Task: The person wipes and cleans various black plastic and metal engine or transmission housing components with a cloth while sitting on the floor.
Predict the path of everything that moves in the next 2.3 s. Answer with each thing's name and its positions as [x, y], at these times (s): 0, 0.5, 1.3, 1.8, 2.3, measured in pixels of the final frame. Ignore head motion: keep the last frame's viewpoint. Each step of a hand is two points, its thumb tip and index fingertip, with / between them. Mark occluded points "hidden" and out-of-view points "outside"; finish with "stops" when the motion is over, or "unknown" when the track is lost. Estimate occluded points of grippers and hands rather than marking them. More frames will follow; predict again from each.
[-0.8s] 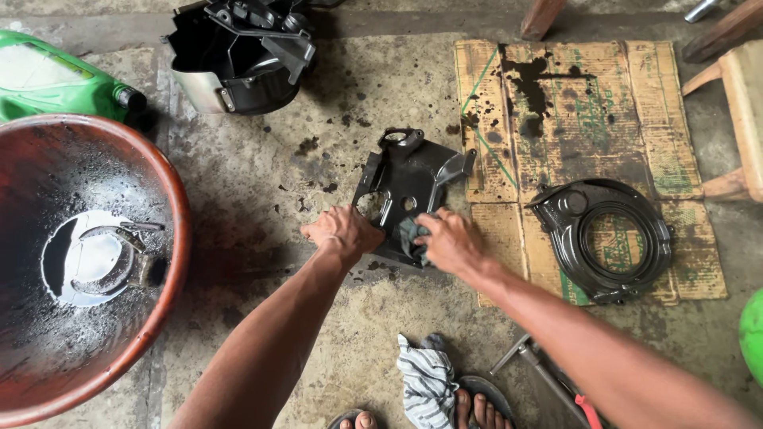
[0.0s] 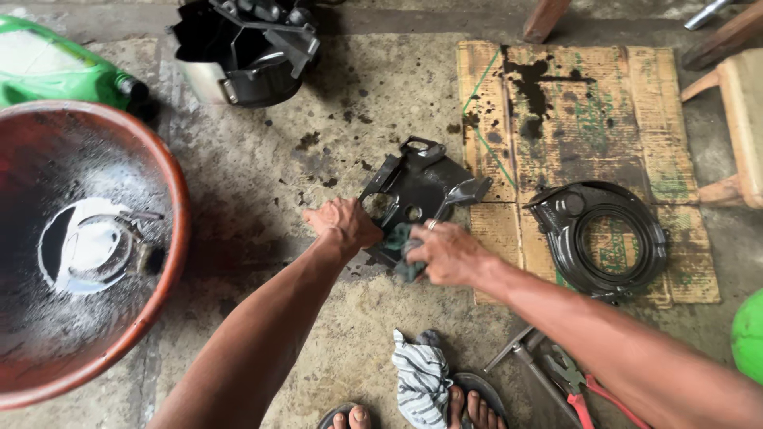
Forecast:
dark green rag: [405, 250] [410, 237] [411, 243] [393, 226] [392, 237]
left hand: [375, 235]/[351, 236] [397, 228]/[351, 234] [373, 230]/[350, 237] [379, 205]/[337, 219] [352, 260]/[368, 235]
right hand: [430, 261]/[410, 264] [435, 262]/[419, 251] [425, 276]/[407, 270] [400, 218]/[394, 210] [418, 246]/[408, 226]

